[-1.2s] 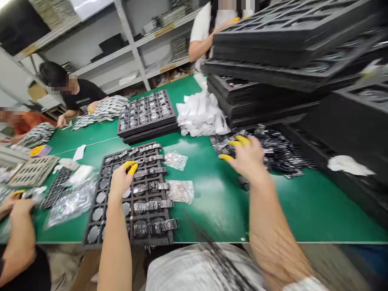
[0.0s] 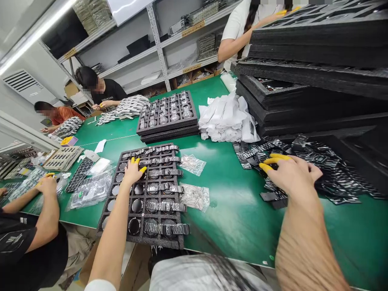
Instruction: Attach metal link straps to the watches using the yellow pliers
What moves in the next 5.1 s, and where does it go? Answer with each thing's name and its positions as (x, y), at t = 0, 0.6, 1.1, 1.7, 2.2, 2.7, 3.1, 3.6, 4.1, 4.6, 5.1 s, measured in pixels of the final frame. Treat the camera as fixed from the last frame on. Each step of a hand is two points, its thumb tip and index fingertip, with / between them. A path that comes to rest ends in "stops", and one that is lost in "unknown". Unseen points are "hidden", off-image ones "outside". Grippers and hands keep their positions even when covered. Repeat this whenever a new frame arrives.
black metal link strap: (271, 166) (279, 163) (261, 173) (178, 173) (181, 177) (183, 187) (185, 183) (185, 183) (185, 181) (186, 179) (208, 187)
left hand: (146, 165)/(142, 159) (189, 174)/(192, 166) (197, 184)/(200, 172) (179, 169)/(192, 174) (184, 174)/(183, 176) (189, 175)/(187, 178) (189, 171)/(191, 177) (189, 170)/(190, 176) (188, 173)/(187, 179) (184, 170)/(192, 183) (155, 165)/(153, 161)
right hand: (265, 166)/(262, 166) (276, 152)/(274, 153) (255, 164)/(256, 166) (212, 200)/(212, 198) (215, 201)/(211, 202) (209, 184)/(216, 184) (196, 177)/(197, 177) (197, 174)/(193, 175) (194, 176)/(190, 171) (196, 178)/(190, 175) (218, 170)/(214, 171)

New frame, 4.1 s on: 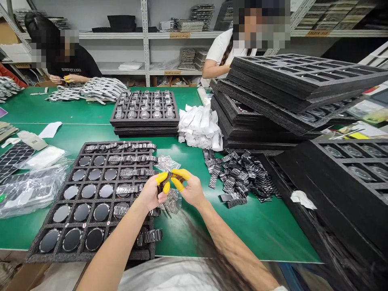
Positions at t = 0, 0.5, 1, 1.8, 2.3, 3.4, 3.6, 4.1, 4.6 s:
round black watch case: (99, 161) (99, 161) (99, 161) (100, 151) (163, 180) (163, 187) (163, 189) (163, 185) (143, 174)
black metal link strap: (164, 184) (166, 181) (189, 191) (177, 205) (173, 204) (169, 208) (169, 210) (170, 210) (157, 187)
left hand: (169, 176)/(166, 181) (165, 172)/(172, 186) (131, 164)/(128, 158) (110, 153)/(106, 151) (165, 184)/(168, 176) (167, 190)/(174, 180) (168, 190)/(174, 183) (170, 189)/(170, 179) (152, 172)/(144, 169)
right hand: (173, 179)/(169, 173) (177, 181)/(169, 178) (201, 175)/(196, 175) (174, 188)/(172, 198) (171, 184)/(166, 189) (169, 184)/(171, 196) (168, 186)/(171, 196) (172, 183)/(170, 191) (164, 188)/(164, 187)

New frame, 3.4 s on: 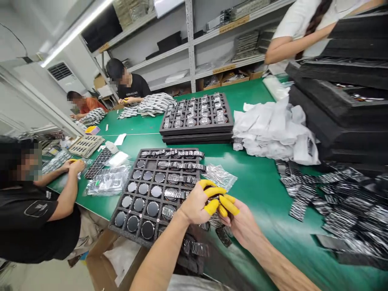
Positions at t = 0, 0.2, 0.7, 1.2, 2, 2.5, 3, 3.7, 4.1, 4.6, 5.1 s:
round black watch case: (213, 198) (213, 200) (213, 196) (191, 181) (195, 184) (208, 194) (212, 195) (212, 195) (212, 195) (212, 197) (207, 188)
black metal link strap: (221, 223) (221, 225) (222, 226) (206, 196) (201, 196) (216, 191) (220, 192) (219, 191) (220, 191) (222, 194) (223, 195)
left hand: (218, 202)/(227, 192) (219, 203)/(227, 196) (222, 202)/(222, 190) (200, 179)/(191, 175) (211, 185)/(208, 180) (225, 202)/(222, 187) (227, 204)/(226, 189) (226, 204)/(223, 188) (225, 204)/(224, 188) (231, 209)/(226, 192) (218, 192)/(220, 189)
right hand: (220, 196)/(223, 210) (219, 198)/(223, 210) (224, 195)/(222, 205) (214, 200)/(215, 199) (255, 222)/(254, 228) (231, 191)/(229, 191) (229, 196)/(229, 197) (229, 196)/(227, 198) (227, 193)/(229, 192) (226, 196)/(223, 184) (238, 194)/(232, 193)

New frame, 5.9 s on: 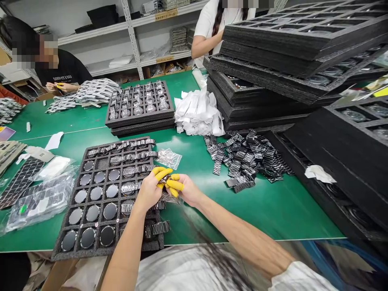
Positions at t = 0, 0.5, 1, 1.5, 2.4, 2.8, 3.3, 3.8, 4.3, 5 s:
round black watch case: (164, 179) (165, 179) (164, 179) (164, 183) (156, 177) (164, 181) (98, 160) (101, 171) (102, 165) (102, 165)
black metal link strap: (168, 189) (169, 189) (168, 189) (169, 191) (166, 179) (170, 180) (104, 153) (106, 161) stops
black metal link strap: hidden hidden hidden hidden hidden hidden hidden (219, 161) (226, 160) (167, 227)
left hand: (157, 183)/(172, 171) (157, 182)/(172, 170) (157, 183)/(171, 170) (167, 181)/(173, 172) (156, 171)/(153, 162) (169, 182)/(170, 178) (102, 157)/(101, 153) (110, 166)/(107, 159) (159, 179)/(166, 176) (168, 206)/(172, 196)
right hand: (167, 182)/(169, 189) (167, 181)/(169, 188) (167, 180)/(169, 188) (168, 177)/(170, 184) (170, 176)/(171, 175) (175, 173)/(172, 167) (213, 154)/(220, 150) (218, 154)/(220, 149) (217, 154)/(220, 144) (178, 190)/(175, 190)

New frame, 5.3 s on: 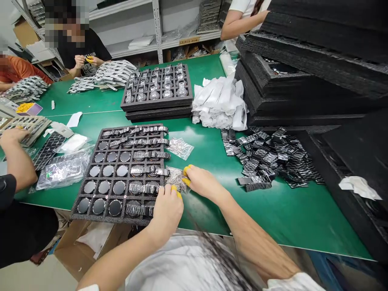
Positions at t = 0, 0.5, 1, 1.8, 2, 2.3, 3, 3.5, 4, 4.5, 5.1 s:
round black watch case: (103, 145) (103, 145) (103, 145) (103, 145) (103, 145) (103, 145) (103, 145) (101, 146) (124, 150) (162, 182) (162, 183)
black metal link strap: (174, 201) (181, 191) (172, 211) (166, 197) (166, 196) (170, 195) (188, 198) (188, 198) (179, 195) (172, 197) (173, 199)
left hand: (179, 202)/(182, 204) (184, 197)/(186, 197) (168, 203)/(178, 205) (168, 198)/(171, 194) (169, 197)/(170, 190) (172, 197)/(175, 191) (123, 157)/(124, 152) (109, 146)/(105, 143) (130, 149)/(126, 150) (157, 187)/(170, 173) (158, 186)/(171, 173)
right hand: (186, 179)/(186, 178) (189, 175)/(191, 180) (186, 169)/(188, 169) (168, 189)/(171, 185) (167, 189)/(171, 185) (168, 185)/(173, 184) (199, 188)/(194, 193) (187, 188)/(184, 193) (174, 177)/(173, 184) (162, 190)/(167, 195) (163, 189)/(168, 195)

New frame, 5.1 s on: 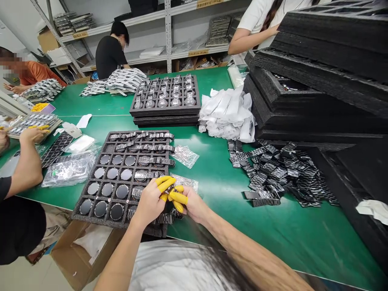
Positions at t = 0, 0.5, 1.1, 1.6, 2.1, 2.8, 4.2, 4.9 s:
round black watch case: (168, 190) (170, 190) (171, 192) (170, 192) (186, 195) (155, 198) (167, 212) (169, 196)
black metal link strap: (177, 208) (177, 207) (175, 208) (177, 204) (182, 186) (156, 206) (176, 202) (171, 208)
left hand: (163, 192)/(176, 181) (163, 191)/(176, 180) (172, 195)/(180, 184) (165, 189)/(163, 183) (180, 196)/(171, 188) (160, 197)/(154, 188) (178, 213)/(176, 196) (158, 199)/(174, 184)
right hand: (168, 196)/(172, 202) (172, 190)/(171, 199) (170, 191)/(175, 199) (172, 192)/(169, 196) (177, 181)/(176, 180) (199, 181)/(199, 184) (179, 203)/(175, 188) (172, 204)/(170, 210)

